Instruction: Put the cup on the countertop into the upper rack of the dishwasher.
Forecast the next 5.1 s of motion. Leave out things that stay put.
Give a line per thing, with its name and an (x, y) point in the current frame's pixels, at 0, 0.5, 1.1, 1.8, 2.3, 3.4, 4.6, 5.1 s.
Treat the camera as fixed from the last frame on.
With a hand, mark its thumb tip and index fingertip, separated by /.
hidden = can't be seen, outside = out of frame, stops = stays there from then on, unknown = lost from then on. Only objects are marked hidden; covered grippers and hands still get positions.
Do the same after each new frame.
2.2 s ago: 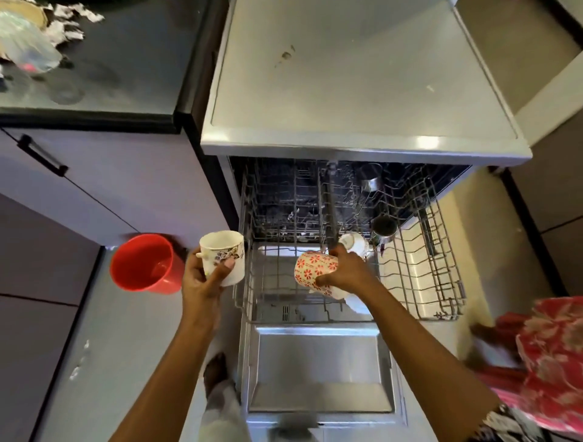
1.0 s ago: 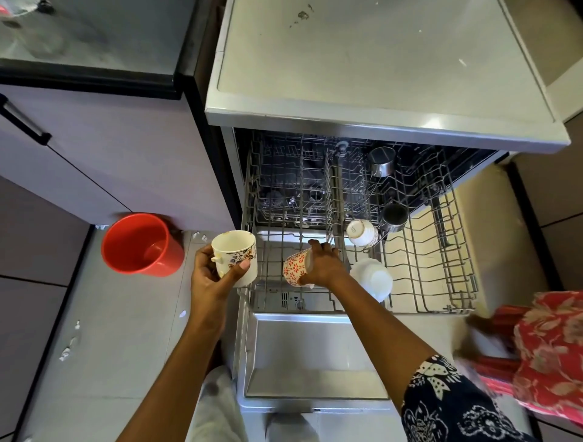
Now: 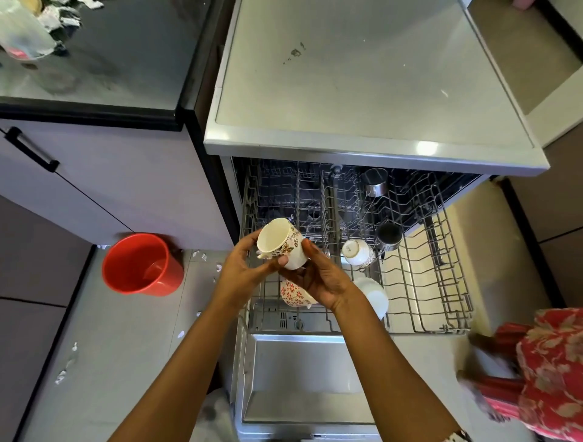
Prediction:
small white cup with dark flowers: (281, 243) (306, 236) (299, 244) stops
red floral mug: hidden hidden hidden outside outside outside (309, 236) (316, 194)
left hand: (292, 258)/(268, 229) (247, 256)/(243, 242) (246, 256)/(242, 242) (233, 236)/(226, 217) outside outside (297, 257)/(280, 219) (244, 241)/(239, 221)
right hand: (300, 242)/(285, 242) (298, 238)/(314, 221) (291, 247)/(304, 227) (289, 215)/(303, 204) outside outside (337, 246)/(316, 237) (315, 188)/(332, 177)

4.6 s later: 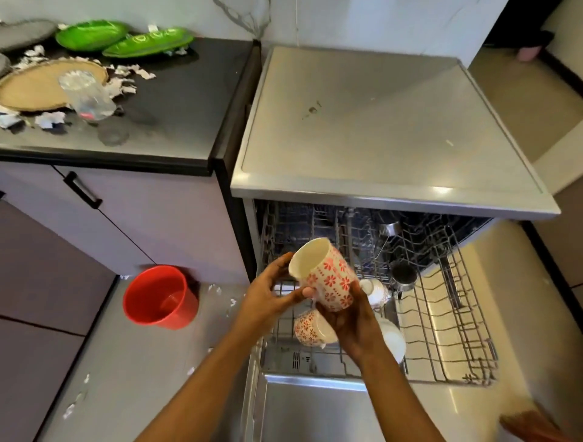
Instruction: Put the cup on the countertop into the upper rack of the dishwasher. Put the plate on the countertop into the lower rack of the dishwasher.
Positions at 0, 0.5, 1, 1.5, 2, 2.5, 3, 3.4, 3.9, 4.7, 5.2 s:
red floral mug: (323, 273) (330, 232) (319, 242) (313, 251) (313, 251) (312, 252) (309, 256) (316, 251) stops
left hand: (312, 293)/(296, 257) (261, 276)/(257, 257) (259, 279)/(256, 257) (259, 279)/(256, 258) (259, 280)/(256, 257) (258, 283)/(256, 259) (259, 284)/(255, 260) (249, 279)/(250, 258) (301, 374)/(308, 345) (58, 254)/(58, 231) (52, 105)/(51, 87)
right hand: (350, 284)/(330, 274) (329, 226)/(346, 217) (306, 236)/(324, 218) (297, 244)/(319, 227) (302, 246)/(332, 227) (305, 248)/(332, 229) (303, 255)/(320, 236) (299, 243)/(308, 222) (372, 402)/(380, 381) (175, 245)/(183, 231) (87, 101)/(103, 73)

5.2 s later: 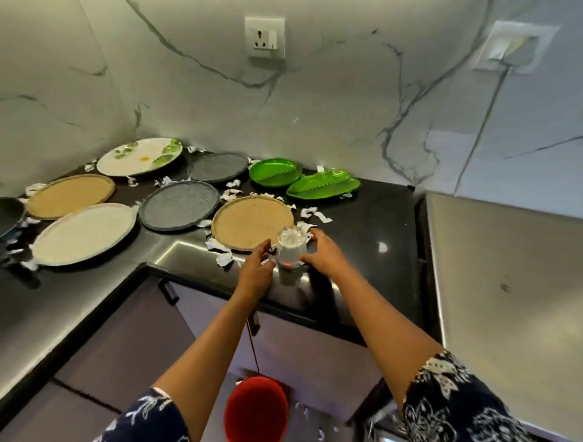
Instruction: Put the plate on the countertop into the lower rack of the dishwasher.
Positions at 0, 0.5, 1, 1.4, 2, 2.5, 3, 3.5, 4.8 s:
clear drinking glass: (291, 247) (309, 241) (521, 426) outside (511, 406) (483, 401) (484, 413) (504, 432) outside
left hand: (273, 262)/(270, 242) (290, 253)/(298, 230) (495, 433)/(490, 394) outside outside/(435, 420) outside/(434, 418) outside/(432, 418) outside/(435, 421) outside
right hand: (299, 260)/(310, 232) (298, 257)/(319, 226) outside/(551, 407) outside (509, 405)/(514, 390) (469, 405)/(500, 371) (479, 413)/(480, 391) (506, 420)/(511, 399) outside

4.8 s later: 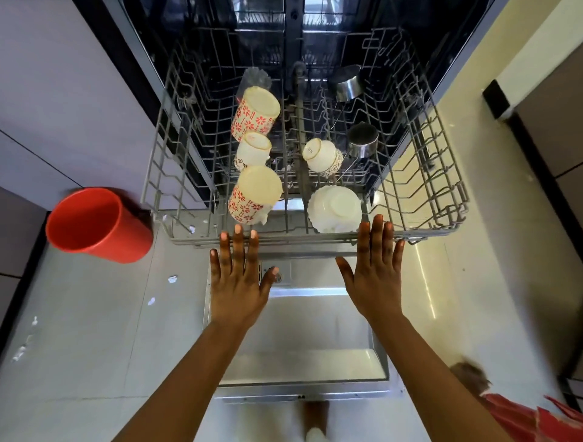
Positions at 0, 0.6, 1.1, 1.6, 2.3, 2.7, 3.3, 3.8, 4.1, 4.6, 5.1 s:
upper dishwasher rack: (302, 150) (300, 92) (299, 63) (296, 46) (298, 108) stops
lower dishwasher rack: hidden (299, 153) (299, 153) (299, 153) (299, 153) (301, 160) (296, 196) (296, 233) (296, 229) (296, 243) (296, 243)
left hand: (274, 268)/(249, 231) (272, 185)/(250, 148) (270, 149)/(246, 109) (271, 130)/(255, 84) (269, 190)/(259, 166) (273, 188)/(265, 173) (267, 264)/(261, 255) (258, 320)/(260, 316) (260, 316)/(261, 307) (66, 183)/(79, 168) outside
right hand: (341, 256)/(369, 221) (335, 180)/(357, 141) (330, 149)/(345, 106) (329, 129)/(343, 77) (321, 193)/(326, 165) (324, 183)/(324, 170) (327, 252)/(329, 250) (332, 315)/(332, 313) (333, 316)/(331, 305) (193, 143)/(203, 149) outside

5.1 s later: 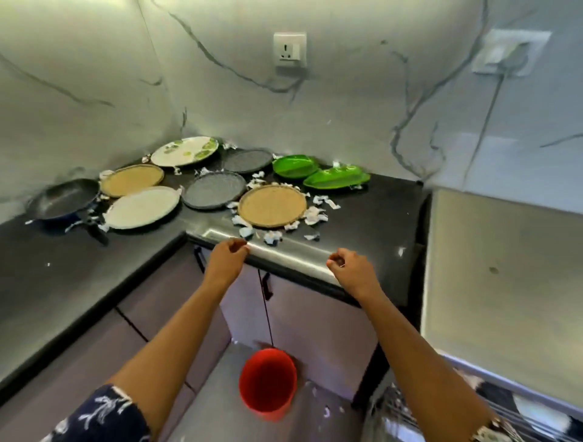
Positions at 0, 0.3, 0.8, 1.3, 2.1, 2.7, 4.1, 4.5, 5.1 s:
long green leaf-shaped plate: (336, 178) (336, 178) (336, 178) (332, 182) (350, 150) (421, 357) outside outside outside
tan speckled round plate: (272, 206) (272, 206) (272, 214) (275, 212) (256, 158) (296, 308) outside outside outside
left hand: (248, 245)/(246, 242) (242, 208)/(237, 204) (265, 200)/(252, 190) (269, 196)/(254, 186) (238, 141)/(245, 140) (266, 295)/(273, 289) outside outside outside
right hand: (327, 262)/(329, 261) (316, 216)/(319, 216) (330, 181)/(337, 176) (341, 180)/(366, 172) (370, 154)/(375, 145) (458, 389)/(464, 369) outside outside outside

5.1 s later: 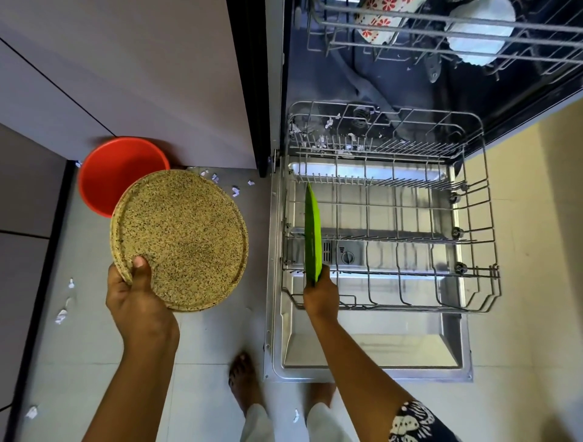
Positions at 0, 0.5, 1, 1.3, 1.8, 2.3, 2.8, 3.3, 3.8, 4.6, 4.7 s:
long green leaf-shaped plate: (312, 234) (342, 239) (307, 237) (304, 234) (307, 247) stops
tan speckled round plate: (179, 240) (187, 248) (187, 250) (185, 252) (214, 248) (407, 243) (395, 274) (366, 260) (341, 246) (394, 289) (394, 289)
left hand: (138, 256)/(137, 243) (149, 261)/(148, 248) (148, 262)/(148, 249) (146, 260)/(147, 248) (171, 249)/(171, 233) (275, 270)/(265, 246) (281, 293)/(275, 273) (279, 293)/(280, 274) (277, 294)/(280, 275) (264, 259)/(268, 240) (228, 218)/(239, 190)
right hand: (311, 281)/(317, 268) (354, 276)/(357, 264) (299, 280)/(317, 253) (302, 283)/(317, 263) (298, 245)/(309, 238) (404, 235)/(407, 225) (392, 262)/(396, 252) (350, 264)/(352, 252) (325, 256)/(335, 233) (337, 262)/(345, 239) (342, 218)/(341, 198)

